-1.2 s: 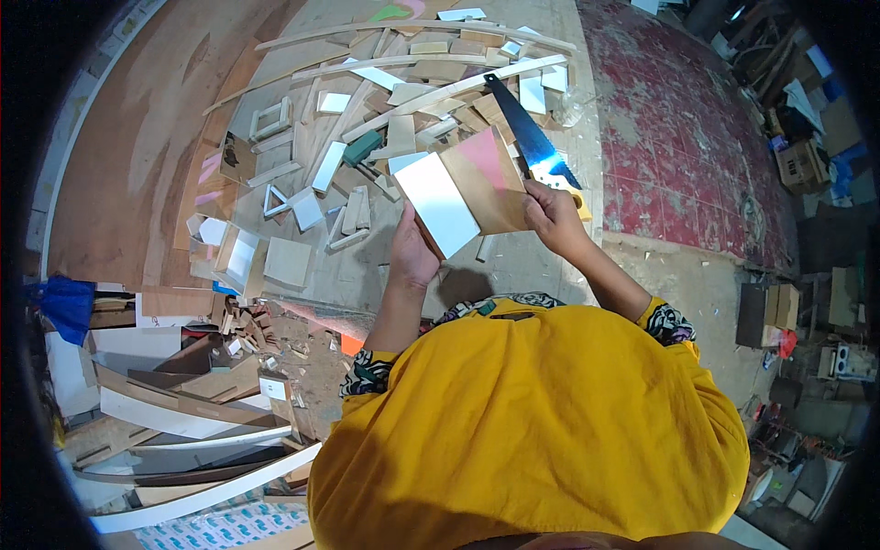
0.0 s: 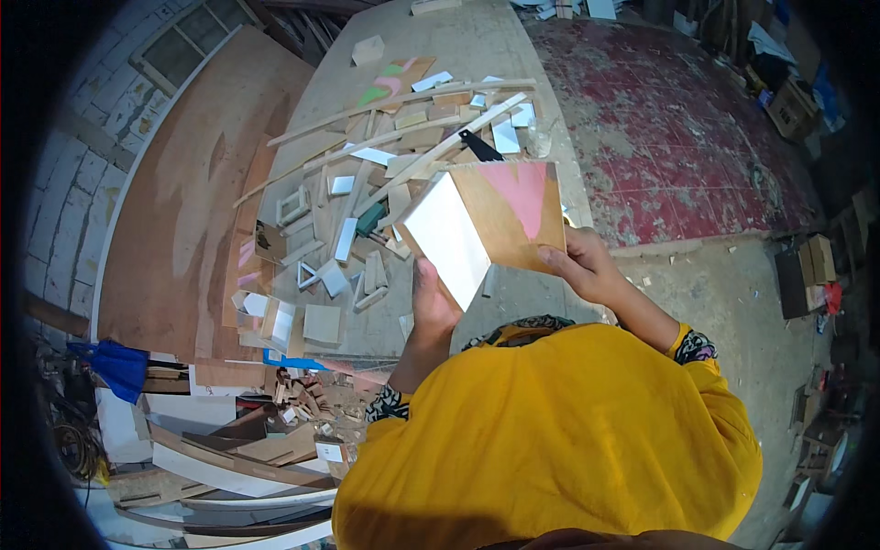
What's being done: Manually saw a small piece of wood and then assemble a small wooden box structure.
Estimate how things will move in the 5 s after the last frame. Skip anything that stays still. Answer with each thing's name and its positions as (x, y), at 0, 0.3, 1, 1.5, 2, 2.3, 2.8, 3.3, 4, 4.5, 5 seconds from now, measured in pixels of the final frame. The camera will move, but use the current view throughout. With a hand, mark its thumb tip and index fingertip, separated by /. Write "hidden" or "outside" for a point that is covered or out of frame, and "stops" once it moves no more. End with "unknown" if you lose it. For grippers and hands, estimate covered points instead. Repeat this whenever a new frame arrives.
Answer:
white-faced wooden block: (444, 241) (456, 239) (454, 218) (470, 219) (479, 222) (475, 221) (471, 212) (478, 202) (486, 195) stops
plywood panel with pink paint patch: (512, 214) (523, 213) (499, 174) (536, 182) (539, 185) (534, 185) (525, 174) (526, 157) (513, 161) stops
left hand: (414, 262)/(442, 219) (425, 260)/(453, 219) (416, 208)/(451, 185) (437, 230)/(474, 196) (455, 234)/(484, 201) (445, 227)/(479, 197) (429, 199)/(459, 175) (473, 211)/(457, 173) (530, 217)/(471, 163) (536, 217)/(474, 169) (534, 220)/(475, 172)
right hand: (543, 253)/(531, 245) (554, 254)/(542, 244) (521, 259)/(507, 221) (536, 254)/(525, 234) (539, 247)/(526, 242) (536, 250)/(524, 242) (524, 253)/(518, 230) (526, 275)/(530, 197) (538, 259)/(525, 197) (524, 263)/(523, 215) (522, 263)/(522, 228)

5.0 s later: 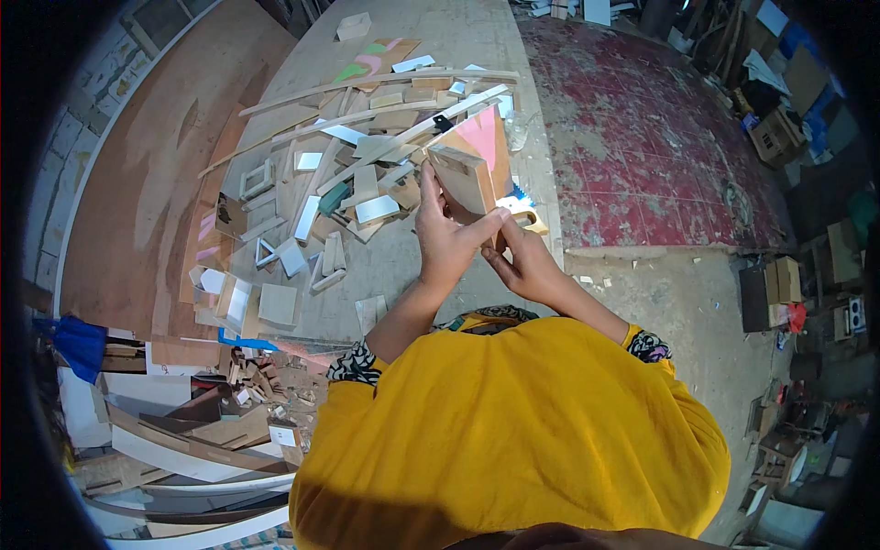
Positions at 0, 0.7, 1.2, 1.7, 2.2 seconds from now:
white-faced wooden block: (461, 181) (489, 190) (484, 176) stops
left hand: (504, 212)/(448, 158) (463, 194)/(447, 158) (461, 195)/(442, 168) stops
right hand: (487, 255)/(490, 220) (510, 230)/(514, 187) (487, 229)/(527, 166) (492, 230)/(524, 165) (487, 238)/(514, 167)

